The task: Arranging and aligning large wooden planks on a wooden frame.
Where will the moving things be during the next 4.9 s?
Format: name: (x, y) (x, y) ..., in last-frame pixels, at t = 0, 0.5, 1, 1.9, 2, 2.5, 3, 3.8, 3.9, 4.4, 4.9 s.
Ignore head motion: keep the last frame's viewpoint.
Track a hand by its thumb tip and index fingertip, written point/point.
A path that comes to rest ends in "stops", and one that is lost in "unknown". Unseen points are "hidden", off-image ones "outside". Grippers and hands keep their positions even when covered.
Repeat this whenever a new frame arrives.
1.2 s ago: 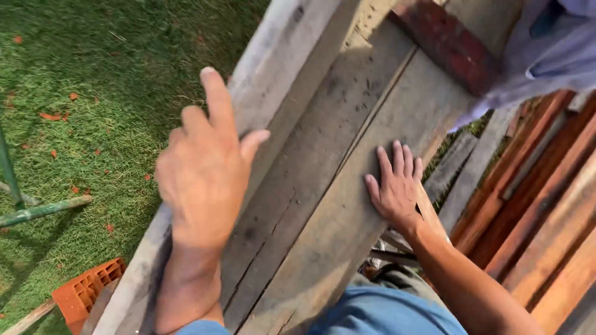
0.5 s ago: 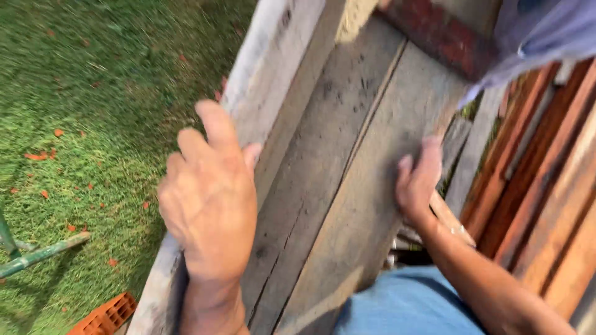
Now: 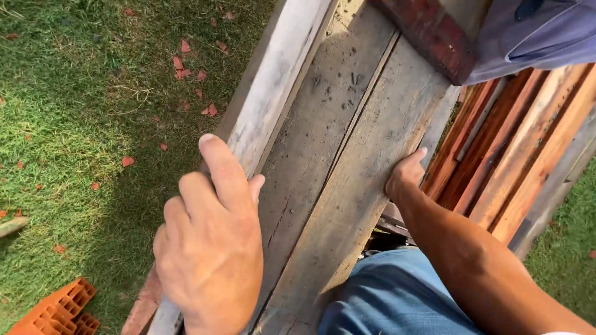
long pale grey wooden beam: (244, 154) (250, 159) (253, 136) (242, 146) (242, 142) (243, 146) (251, 144) (258, 144) (254, 135) (257, 125) (240, 160)
left hand: (260, 172)/(199, 145) (260, 185)/(208, 153) (207, 189)/(203, 147) (255, 176)/(192, 144) (255, 178)/(192, 145) (255, 178)/(196, 140) (262, 170)/(206, 133) (267, 162)/(210, 127) (267, 159)/(205, 121) (254, 151)/(200, 119) (243, 163)/(186, 127)
right hand: (424, 155)/(407, 170) (424, 158)/(405, 171) (425, 151)/(408, 169) (426, 152)/(411, 167) (426, 151)/(411, 168) (428, 153)/(410, 168) (427, 131)/(410, 145) (423, 146)/(407, 162) (424, 152)/(408, 166) (427, 142)/(411, 158) (427, 143)/(410, 157)

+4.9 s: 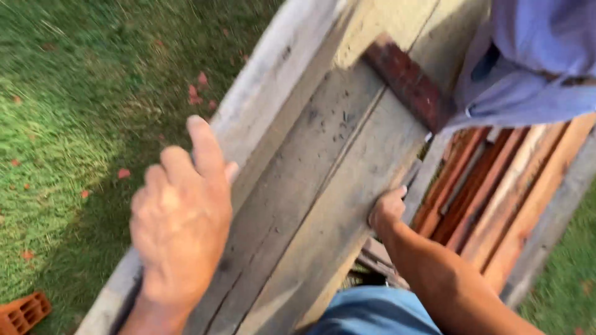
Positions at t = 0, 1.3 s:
long pale grey wooden beam: (228, 158) (223, 173)
left hand: (230, 163)/(189, 119) (231, 174)/(192, 142)

